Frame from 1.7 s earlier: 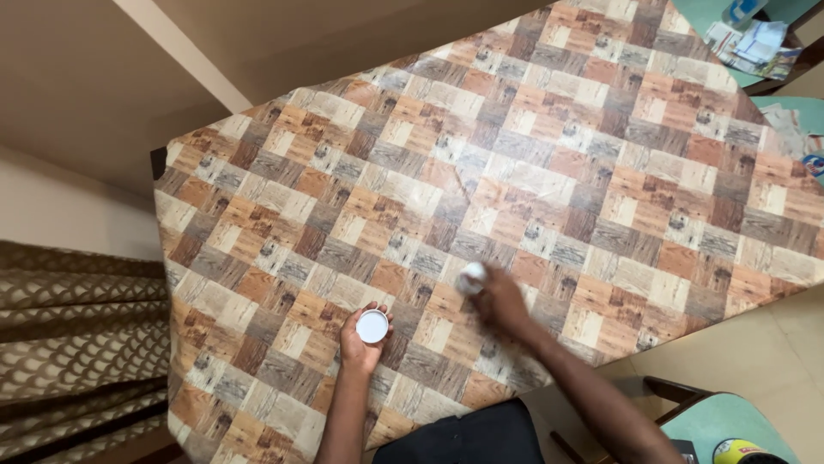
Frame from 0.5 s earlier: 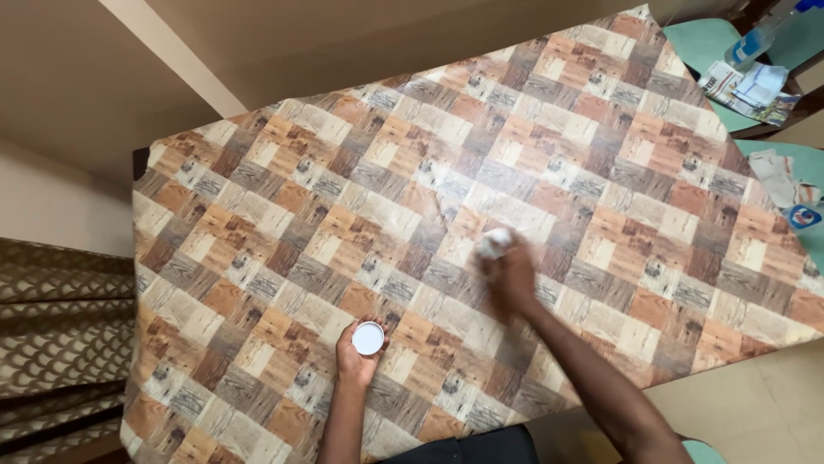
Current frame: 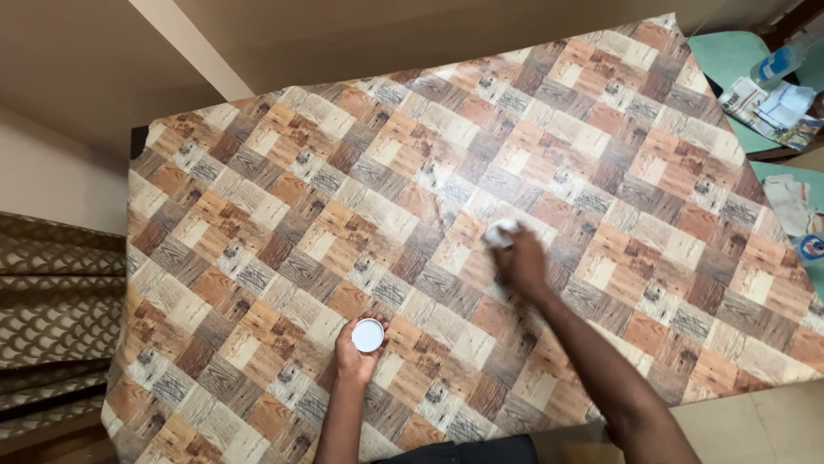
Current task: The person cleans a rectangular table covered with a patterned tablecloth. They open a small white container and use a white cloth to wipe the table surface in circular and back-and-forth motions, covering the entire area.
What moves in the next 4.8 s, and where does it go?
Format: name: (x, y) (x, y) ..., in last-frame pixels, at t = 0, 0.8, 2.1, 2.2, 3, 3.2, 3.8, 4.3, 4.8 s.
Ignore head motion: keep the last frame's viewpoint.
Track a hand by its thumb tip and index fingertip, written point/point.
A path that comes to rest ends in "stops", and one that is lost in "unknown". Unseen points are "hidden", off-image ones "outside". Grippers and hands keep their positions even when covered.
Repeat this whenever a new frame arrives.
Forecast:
small round white container: (502, 233) (543, 202) (565, 201) (606, 185) (712, 151) (707, 136) (725, 122) (553, 175) (632, 100)
round white lid: (367, 335) (384, 325) (415, 308) (431, 303) (470, 282) (476, 278) (482, 279) (476, 273) (475, 274)
left hand: (353, 320)/(369, 313) (369, 309)/(384, 304) (402, 290)/(417, 287) (417, 285)/(432, 283) (456, 263)/(470, 261) (463, 260)/(476, 257) (468, 260)/(484, 259) (462, 256)/(477, 254) (459, 257)/(474, 256)
right hand: (490, 248)/(498, 233) (534, 217)/(540, 202) (558, 213)/(565, 193) (595, 196)/(607, 179) (697, 159)/(716, 146) (690, 148)/(708, 134) (698, 131)/(720, 116) (555, 186)/(552, 172) (628, 113)/(630, 98)

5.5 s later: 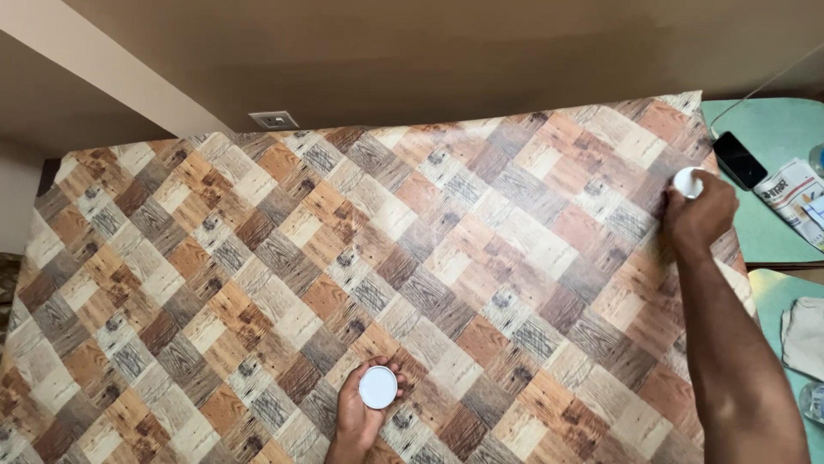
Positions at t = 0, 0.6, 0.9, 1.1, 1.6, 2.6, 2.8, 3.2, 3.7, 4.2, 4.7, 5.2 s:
small round white container: (689, 183) (493, 211) (565, 152) (427, 255) (461, 185) (384, 173) (303, 300) (283, 223) (242, 298) (227, 248) (275, 169) (230, 222)
round white lid: (379, 387) (368, 379) (357, 381) (352, 376) (320, 392) (291, 426) (280, 421) (269, 418) (245, 384) (235, 406) (221, 370) (208, 304)
left hand: (364, 362)/(385, 361) (353, 354)/(374, 352) (342, 359)/(363, 355) (336, 354)/(356, 351) (301, 374)/(322, 366) (269, 410)/(289, 399) (258, 408)/(279, 396) (249, 403)/(269, 391) (226, 373)/(246, 363) (213, 388)/(237, 381) (200, 358)/(222, 346) (188, 296)/(203, 285)
right hand: (656, 189)/(680, 174) (490, 236)/(487, 218) (554, 165)/(563, 144) (421, 273)/(422, 260) (451, 202)/(455, 181) (372, 196)/(370, 174) (294, 317)/(310, 320) (272, 250)/(263, 236) (237, 316)/(218, 309) (230, 263)/(210, 254) (263, 198)/(246, 180) (224, 247)/(214, 238)

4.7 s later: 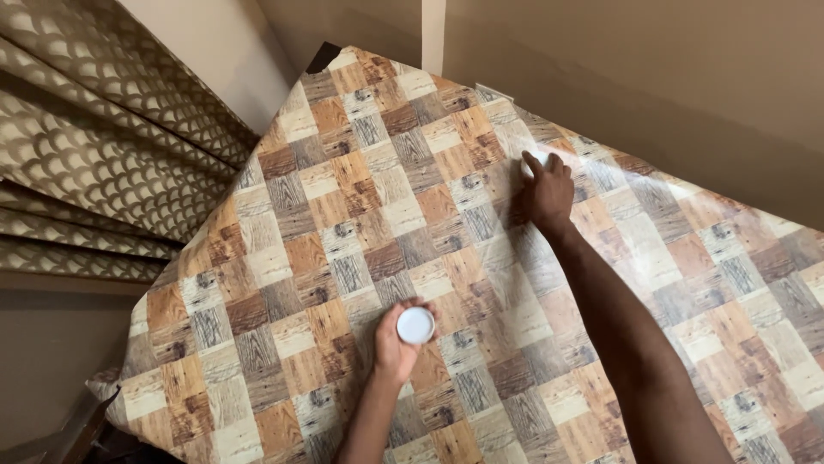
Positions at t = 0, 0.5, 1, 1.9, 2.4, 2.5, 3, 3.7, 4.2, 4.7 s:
small round white container: (534, 164) (470, 190) (432, 207) (471, 164) (436, 198) (483, 171) (391, 258) (406, 220) (385, 210) (361, 225)
round white lid: (415, 325) (404, 252) (410, 264) (402, 264) (402, 282) (396, 292) (371, 332) (400, 278) (437, 277) (412, 270)
left hand: (399, 303)/(422, 302) (389, 234)/(409, 232) (393, 249)/(415, 244) (385, 251)/(410, 240) (383, 272)/(405, 259) (379, 282)/(399, 268) (351, 329)/(370, 306) (390, 270)/(404, 251) (383, 229)/(397, 205) (365, 244)/(371, 215)
right hand: (514, 185)/(507, 161) (463, 212)/(455, 199) (430, 227)/(428, 188) (455, 180)/(456, 161) (434, 218)/(427, 197) (471, 186)/(471, 172) (400, 274)/(389, 249) (405, 256)/(412, 246) (438, 271)/(440, 261) (402, 273)/(415, 257)

